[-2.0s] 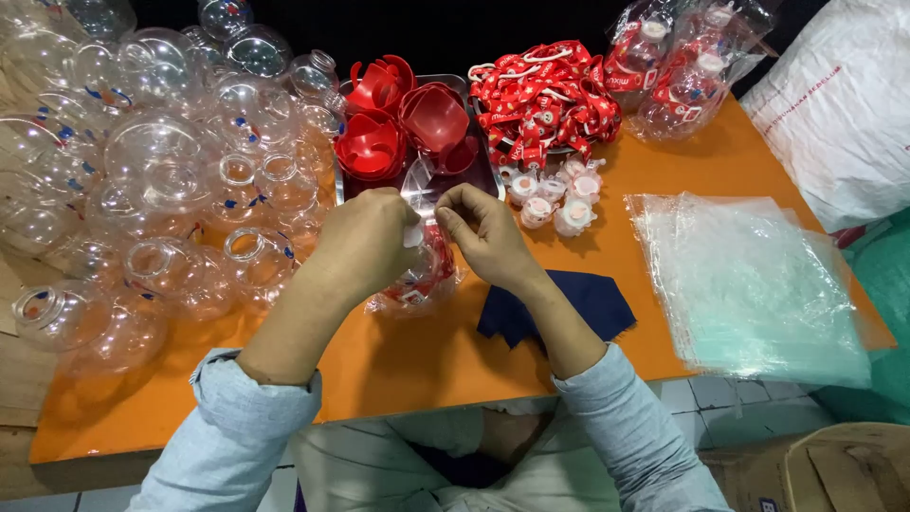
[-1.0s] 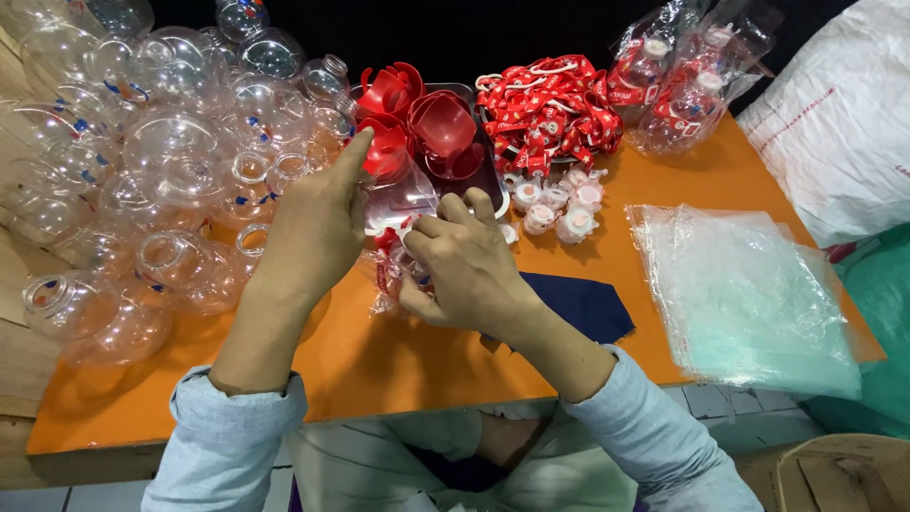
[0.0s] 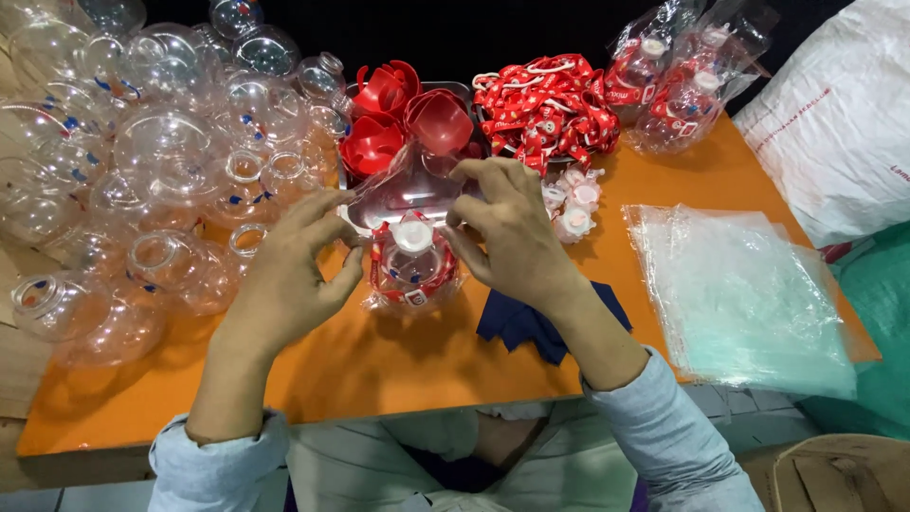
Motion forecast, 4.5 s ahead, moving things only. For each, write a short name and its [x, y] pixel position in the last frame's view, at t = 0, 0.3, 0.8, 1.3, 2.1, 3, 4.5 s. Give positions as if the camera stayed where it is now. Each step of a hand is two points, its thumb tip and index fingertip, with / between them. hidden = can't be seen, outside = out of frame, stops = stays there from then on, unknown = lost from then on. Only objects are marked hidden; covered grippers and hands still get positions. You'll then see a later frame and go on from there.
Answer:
bagged bottle with white cap and red strap: [412, 265] [418, 263] [408, 264] [388, 242] [389, 173] [393, 204] hidden
left hand: [359, 257]/[352, 256] [358, 246]/[359, 228] [344, 227]/[341, 235] [335, 219]/[333, 162] [328, 237]/[349, 243] [373, 254]/[366, 250] [576, 225]/[560, 164]
right hand: [449, 228]/[461, 224] [453, 213]/[456, 203] [464, 207]/[464, 207] [460, 202]/[466, 133] [474, 214]/[465, 219] [438, 235]/[443, 223] [562, 199]/[620, 151]

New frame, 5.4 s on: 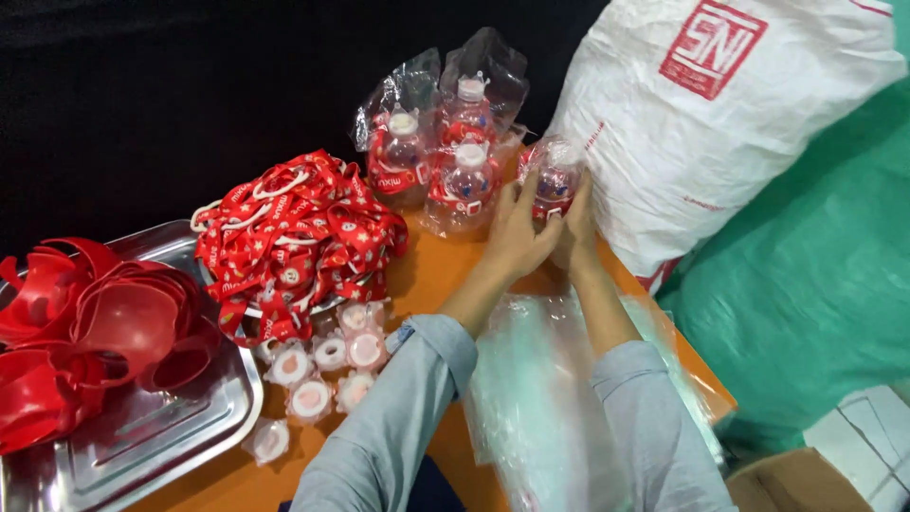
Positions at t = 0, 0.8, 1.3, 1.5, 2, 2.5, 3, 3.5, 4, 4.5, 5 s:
bagged bottle with white cap and red strap: [553, 182] [685, 126] stops
navy blue cloth: [424, 335] [424, 335] [424, 335] [424, 335] [500, 367] [484, 371] [480, 368] [483, 357] [481, 359] [454, 383] [475, 380]
left hand: [558, 222]/[535, 171] [535, 260]/[526, 222] [427, 300]/[428, 263] [446, 355]/[438, 321] [476, 358]/[453, 330] [451, 360]/[446, 361] [459, 346]/[440, 359] [482, 365]/[481, 320] [481, 372]/[469, 324] [375, 373]/[373, 344] [112, 369]/[73, 343]
right hand: [532, 198]/[585, 161] [537, 220]/[592, 163] [569, 248]/[590, 218] [488, 340]/[496, 299] [481, 361]/[505, 320] [527, 316]/[521, 319] [497, 328]/[504, 308] [488, 358]/[497, 312] [472, 367]/[482, 326] [423, 360]/[426, 324] [234, 343]/[231, 294]

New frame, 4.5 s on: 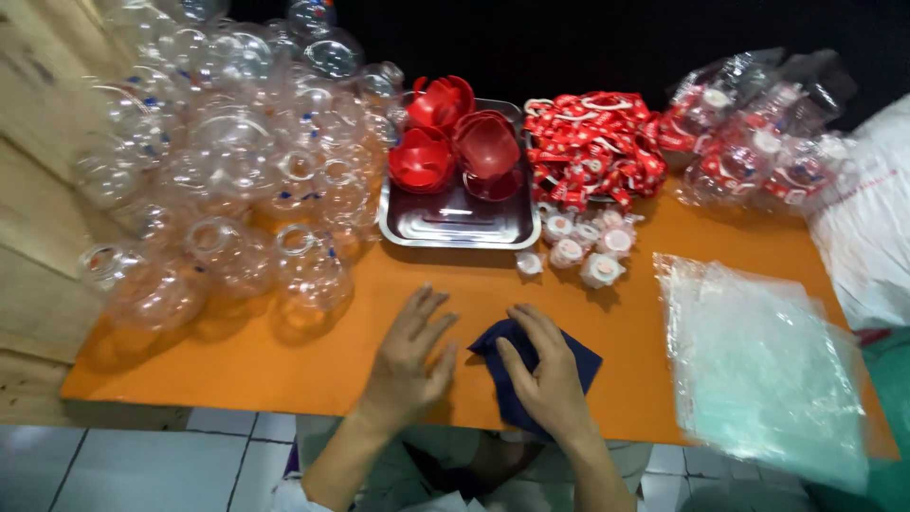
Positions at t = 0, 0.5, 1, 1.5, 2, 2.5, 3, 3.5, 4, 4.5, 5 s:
navy blue cloth: [535, 370] [549, 374] [549, 374] [549, 374] [549, 374] [562, 363] [560, 363] [566, 325] [570, 311] [553, 328] [515, 319]
clear snowman-shaped plastic bottle: [310, 274] [310, 274] [325, 270] [456, 280] [508, 291] [505, 293] [502, 294] [503, 296] [519, 315] [516, 305] [518, 294]
left hand: [455, 343]/[458, 315] [244, 279]/[219, 248] [310, 284]/[284, 240] [456, 289]/[449, 237] [524, 298]/[523, 249] [524, 313]/[503, 249] [526, 314]/[502, 259] [521, 305]/[509, 295] [536, 375]/[526, 286] [524, 339]/[503, 284] [511, 325]/[506, 291]
right hand: [501, 342]/[506, 309] [341, 282]/[345, 237] [314, 297]/[322, 238] [457, 298]/[481, 241] [522, 312]/[550, 254] [505, 373]/[547, 325] [535, 372]/[538, 330] [563, 373]/[564, 347] [568, 326]/[537, 300] [542, 334]/[538, 300] [508, 373]/[519, 314]

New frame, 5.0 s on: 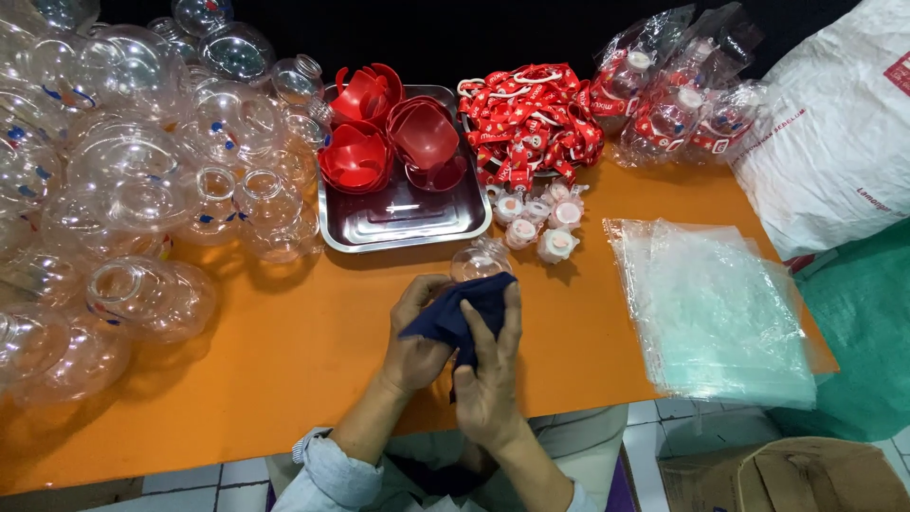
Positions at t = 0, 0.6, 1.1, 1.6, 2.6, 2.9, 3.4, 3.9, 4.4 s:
navy blue cloth: [462, 313] [536, 308] [544, 309] [477, 325] [492, 297] [451, 296] [436, 305] [456, 343] [494, 307]
clear snowman-shaped plastic bottle: [469, 284] [479, 342] [468, 353] [449, 304] [443, 291] [424, 281] [419, 283] [423, 306] [449, 330]
left hand: [463, 318]/[454, 284] [445, 317]/[478, 313] [463, 314]/[475, 314] [414, 311]/[443, 287] [414, 309]/[433, 269] [410, 295]/[417, 263] [374, 296]/[410, 269] [366, 292]/[406, 288] [406, 285]/[421, 307]
right hand: [464, 368]/[468, 306] [556, 288]/[507, 274] [454, 313]/[470, 312] [465, 356]/[463, 312] [464, 336]/[486, 290] [419, 363]/[432, 294] [409, 389]/[430, 310] [480, 328]/[462, 297] [537, 252]/[459, 264]

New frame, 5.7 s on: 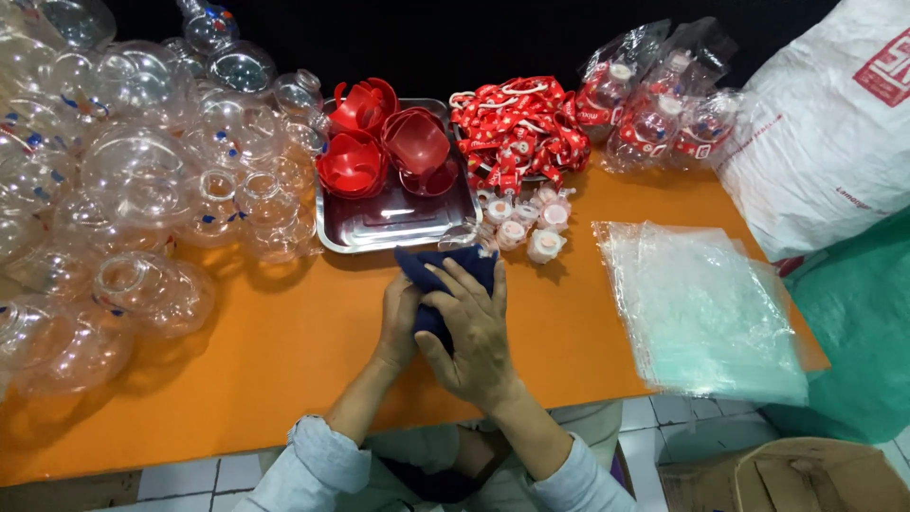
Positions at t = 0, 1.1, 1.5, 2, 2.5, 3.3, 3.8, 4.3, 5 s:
navy blue cloth: [444, 282] [507, 258] [489, 304] [531, 264] [539, 339] [540, 326] [559, 308] [519, 307] [550, 350]
clear snowman-shaped plastic bottle: hidden [459, 249] [477, 249] [485, 275] [522, 287] [505, 282] [526, 276] [508, 262] [521, 309]
left hand: [419, 267]/[442, 274] [454, 253]/[484, 243] [436, 245]/[475, 274] [440, 260]/[491, 225] [504, 274]/[509, 216] [531, 293]/[513, 229] [511, 264]/[528, 217] [522, 283]/[477, 224] [523, 318]/[534, 257]
right hand: [413, 334]/[419, 297] [474, 308]/[476, 261] [431, 383]/[454, 316] [548, 290]/[530, 255] [563, 272]/[543, 268] [579, 359]/[525, 310] [575, 275]/[562, 249] [532, 304]/[534, 262] [541, 320]/[528, 280]

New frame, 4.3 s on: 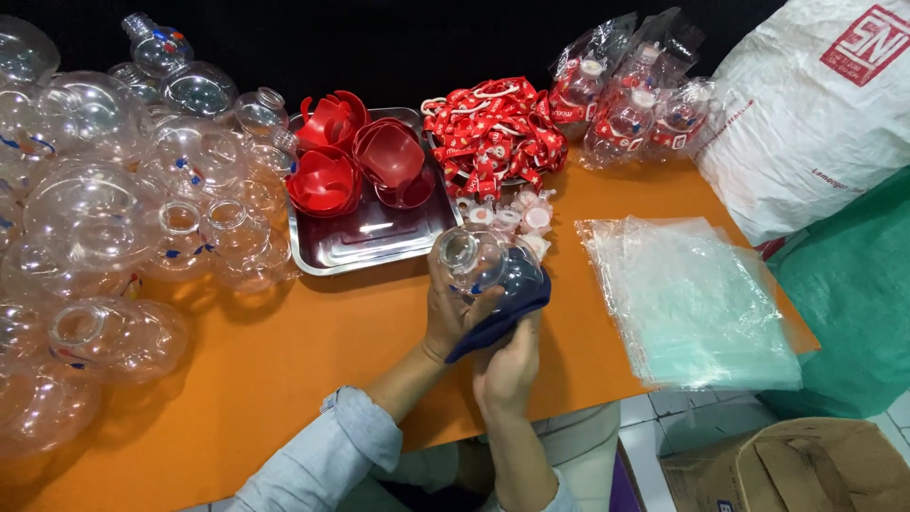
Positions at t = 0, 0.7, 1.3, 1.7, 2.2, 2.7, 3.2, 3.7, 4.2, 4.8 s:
navy blue cloth: [505, 316] [541, 358] [508, 293] [507, 308] [533, 314] [505, 291] [518, 324] [530, 340] [509, 332] [524, 358]
clear snowman-shaped plastic bottle: [489, 270] [507, 319] [488, 277] [487, 274] [504, 346] [494, 353] [503, 299] [497, 313] [489, 296] [503, 318]
left hand: [506, 291]/[454, 233] [510, 329]/[516, 263] [487, 284]/[484, 251] [481, 275]/[490, 254] [525, 355]/[517, 327] [519, 342]/[522, 308] [508, 320]/[509, 273] [496, 303]/[511, 282] [499, 291]/[495, 277] [514, 316]/[511, 304]
right hand: [518, 312]/[516, 268] [529, 327]/[512, 287] [493, 319]/[520, 282] [482, 333]/[499, 293] [535, 291]/[510, 294] [484, 288]/[489, 296] [492, 377]/[515, 323] [559, 324]/[525, 294] [500, 346]/[511, 304] [541, 358]/[526, 334]

